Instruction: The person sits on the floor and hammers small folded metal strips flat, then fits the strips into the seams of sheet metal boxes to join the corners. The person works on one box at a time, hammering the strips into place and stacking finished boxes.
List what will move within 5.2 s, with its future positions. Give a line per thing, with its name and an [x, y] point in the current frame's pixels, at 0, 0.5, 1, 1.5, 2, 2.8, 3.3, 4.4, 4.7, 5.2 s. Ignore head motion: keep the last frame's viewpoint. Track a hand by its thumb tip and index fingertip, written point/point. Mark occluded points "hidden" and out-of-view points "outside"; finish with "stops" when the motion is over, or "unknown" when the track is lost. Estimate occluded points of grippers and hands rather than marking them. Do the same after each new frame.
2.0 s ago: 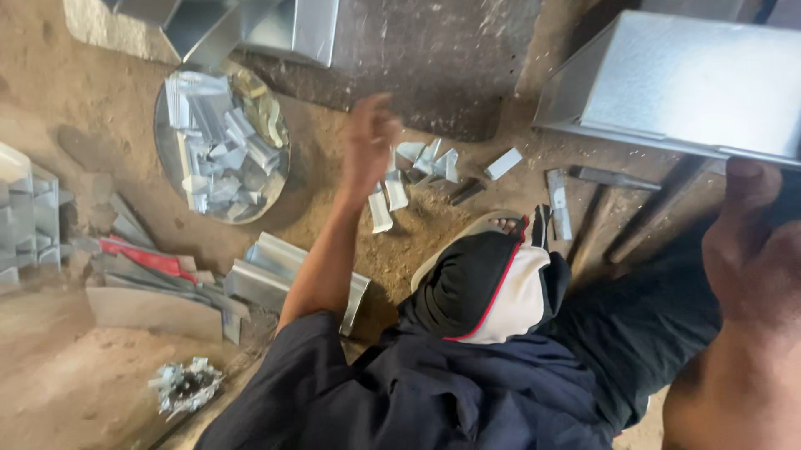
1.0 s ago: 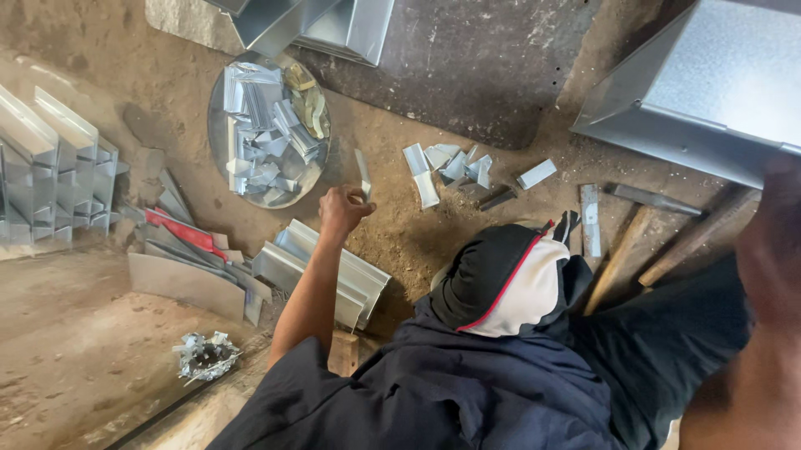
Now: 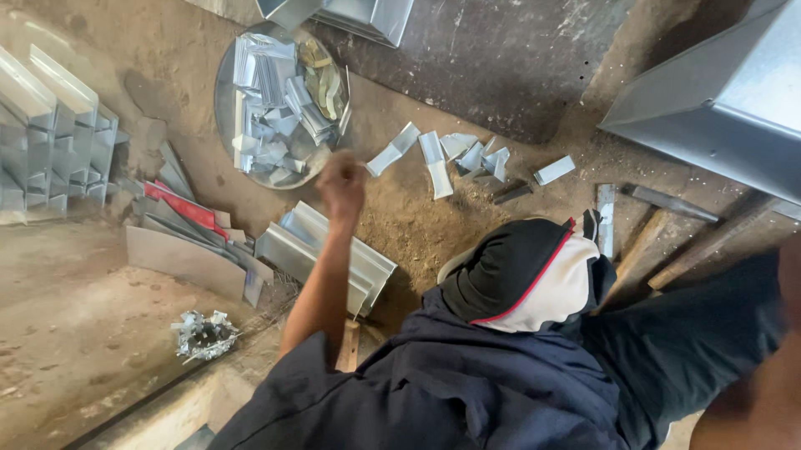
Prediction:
sheet metal box: [726, 106] [740, 105] [773, 109] outside outside outside outside outside outside outside
hammer with light wooden handle: [641, 245] [641, 245] [641, 245] [641, 245] [641, 245] [679, 275] [713, 235] [757, 257] [728, 237] [672, 272]
folded metal strip: [436, 165] [436, 165] [431, 134] hidden hidden hidden hidden hidden hidden hidden
left hand: [362, 164]/[351, 156] [434, 167]/[411, 146] [431, 160]/[427, 155] [550, 172]/[558, 160] [671, 139]/[685, 122] [671, 143]/[688, 125] [684, 137]/[697, 125] [702, 124]/[722, 103] [694, 129]/[713, 113] [695, 133]/[718, 109]
right hand: [794, 201]/[780, 187] [787, 207]/[776, 194] outside outside outside [670, 272]/[662, 266] [701, 250]/[674, 273] [729, 281]/[678, 292] [700, 261]/[676, 280] [674, 265]/[642, 289]

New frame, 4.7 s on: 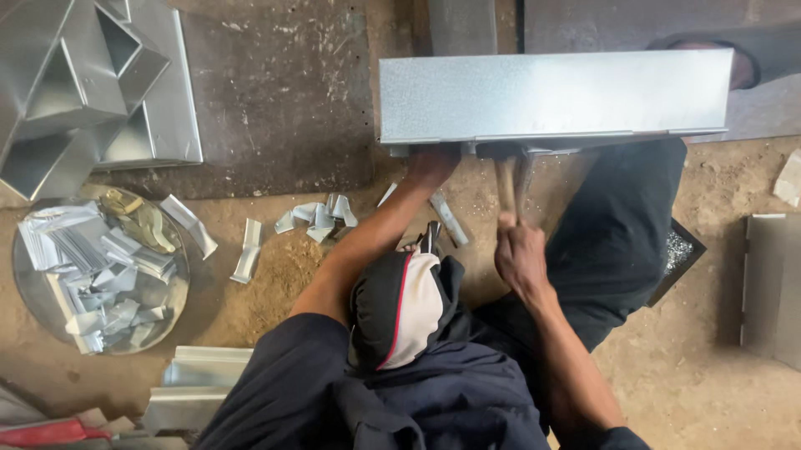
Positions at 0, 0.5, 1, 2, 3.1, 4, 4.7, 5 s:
sheet metal box: [553, 100] [559, 97] [518, 102] [476, 121] [506, 128] [594, 93] [628, 95] [607, 86]
hammer with light wooden handle: [508, 194] [505, 231] [480, 215] [480, 215] [480, 215] [480, 215] [480, 215] [475, 210]
small folded metal corner piece: [304, 212] [304, 212] [304, 212] [350, 170] [402, 144] hidden hidden hidden
left hand: [455, 128]/[459, 112] [459, 130]/[461, 108] [455, 173]/[460, 153] [333, 166]/[349, 147] [404, 157]/[404, 133] [423, 142]/[418, 132] [445, 141]/[436, 136] [448, 133]/[435, 137]
right hand: [504, 219]/[503, 239] [505, 225]/[497, 254] [562, 116]/[584, 88] [561, 121]/[567, 129] [574, 137]/[575, 109] [651, 92]/[652, 76] [639, 148]/[642, 157] [460, 231]/[472, 230]

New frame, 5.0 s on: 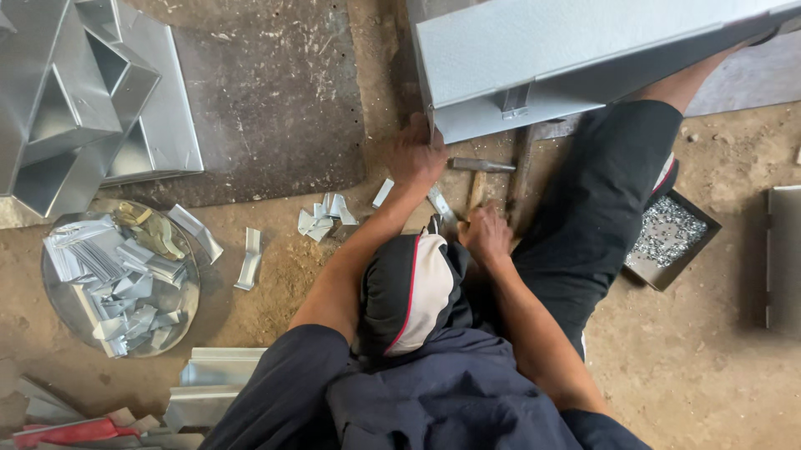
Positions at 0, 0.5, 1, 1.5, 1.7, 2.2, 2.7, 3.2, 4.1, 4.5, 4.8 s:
sheet metal box: [601, 60] [621, 53] [602, 59] [600, 60] [610, 56] [595, 63] [613, 56] [607, 57] [608, 80] [409, 107] [360, 106]
hammer with light wooden handle: [474, 200] [497, 183] [480, 177] [508, 191] [524, 189] [514, 192] [518, 179] [488, 184] [484, 229] stops
left hand: [439, 123]/[426, 127] [439, 133]/[429, 123] [439, 133]/[429, 126] [439, 140]/[426, 119] [439, 140]/[429, 127] [439, 140]/[438, 121] [438, 143]/[430, 127] [443, 138]/[427, 119] [454, 137]/[444, 121] [459, 227]/[467, 215] [549, 161]/[559, 94]
right hand: [461, 222]/[473, 220] [500, 210]/[494, 228] [485, 195]/[490, 216] [514, 198]/[495, 228] [516, 212]/[502, 233] [490, 210]/[491, 224] [506, 206]/[503, 234] [498, 201]/[497, 220] [557, 101]/[560, 87] [517, 129]/[525, 125] [485, 130]/[489, 119]

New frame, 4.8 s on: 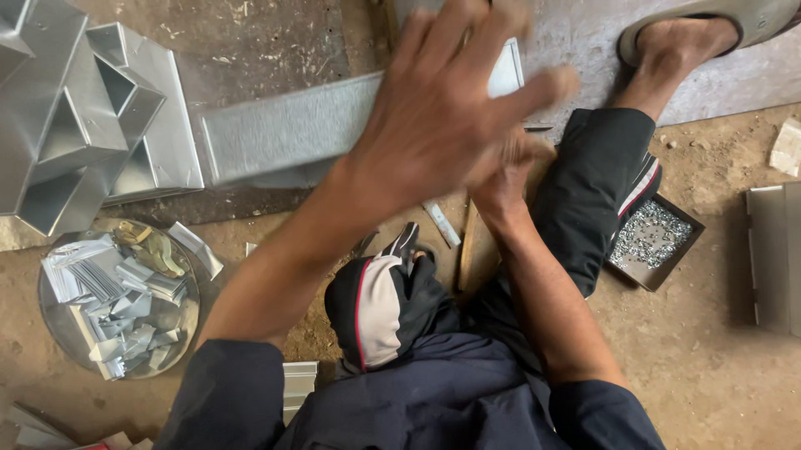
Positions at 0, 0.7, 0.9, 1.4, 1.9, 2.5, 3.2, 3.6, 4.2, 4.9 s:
sheet metal box: [357, 122] [336, 143] [340, 145] [351, 145] [397, 122] [405, 119] [402, 119] [398, 121] [409, 113] [408, 116]
hammer with light wooden handle: [468, 240] [468, 240] [468, 240] [468, 240] [475, 216] [494, 199] [491, 196] [490, 198] [480, 198] [497, 186]
left hand: [534, 163]/[539, 103] [512, 136]/[505, 95] [528, 142]/[514, 107] [548, 120]/[546, 88] [560, 112]/[573, 75] [562, 87]/[565, 69] [570, 71]/[573, 67] [575, 77]/[578, 68] [588, 54]/[604, 4] [593, 67]/[564, 74]
right hand: [474, 142]/[478, 132] [462, 162]/[470, 139] [465, 159]/[470, 138] [479, 155]/[485, 131] [459, 230]/[469, 228] [496, 209]/[491, 230] [492, 201]/[484, 191] [492, 200]/[492, 205] [481, 215]/[485, 233] [494, 208]/[490, 226]

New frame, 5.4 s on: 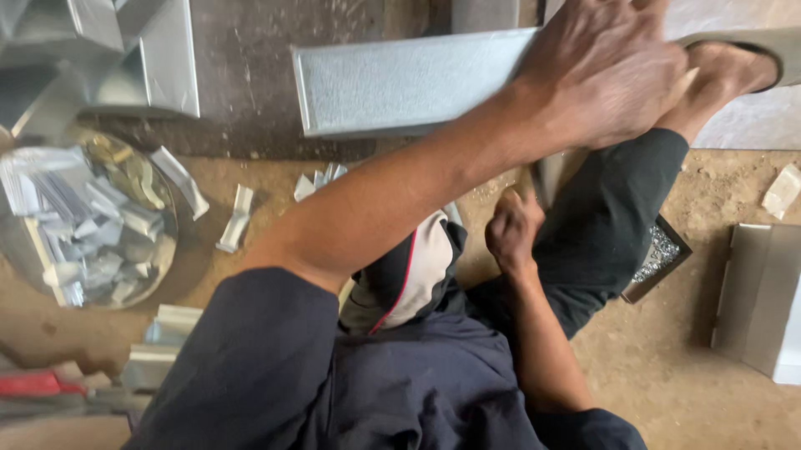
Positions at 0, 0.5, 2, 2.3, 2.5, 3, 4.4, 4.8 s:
sheet metal box: [457, 81] [464, 80] hidden [484, 98] [479, 83] [451, 95] [489, 110] [453, 150]
hammer with light wooden handle: [528, 181] [521, 179] [484, 206] stops
small folded metal corner piece: hidden hidden hidden [261, 179] [151, 106] [643, 43] [613, 96] [606, 99]
left hand: [674, 72]/[634, 76] [665, 81]/[629, 81] [306, 171]/[295, 163] [255, 177]/[243, 156] [159, 149]/[115, 110] [670, 32]/[685, 7] [478, 134]/[471, 57] [347, 231]/[299, 169]

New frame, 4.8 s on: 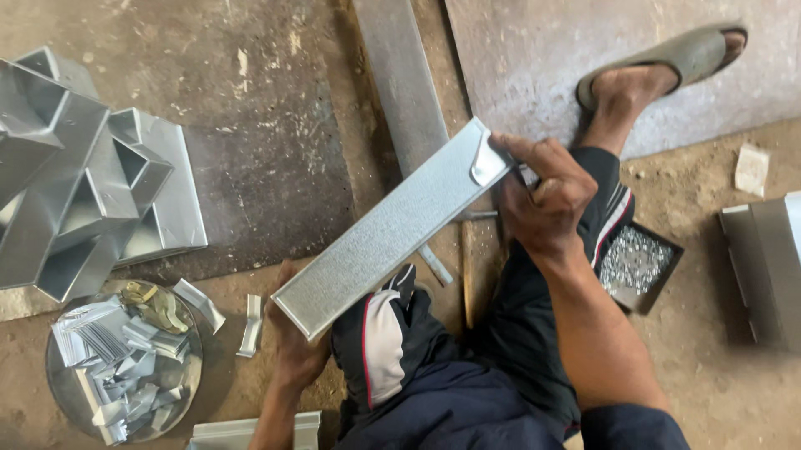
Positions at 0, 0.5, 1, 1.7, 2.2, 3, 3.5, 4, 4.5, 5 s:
sheet metal box: [394, 228] [414, 163] [349, 176] [365, 167] [364, 162] [373, 165] [371, 169] [378, 171] stops
hammer with light wooden handle: [467, 260] [467, 260] [467, 260] [467, 260] [476, 251] [475, 231] [477, 232] [457, 246] [494, 223] [477, 220]
small folded metal corner piece: [487, 162] [524, 142] hidden hidden hidden hidden hidden hidden hidden hidden
left hand: [335, 314]/[282, 273] [375, 216]/[340, 150] [450, 159]/[501, 129] [520, 142]/[519, 108] [531, 135]/[521, 110] [531, 141]/[529, 118] [543, 135]/[537, 116] [532, 143]/[522, 124] [538, 143]/[527, 122] [531, 139]/[526, 114]
right hand: [506, 167]/[503, 150] [520, 147]/[527, 134] [453, 183]/[458, 170] [457, 184]/[468, 168] [471, 263]/[472, 265] [478, 241]/[486, 263] [476, 241]/[481, 261] [456, 268]/[470, 285] [485, 242]/[480, 255] [469, 242]/[478, 254]

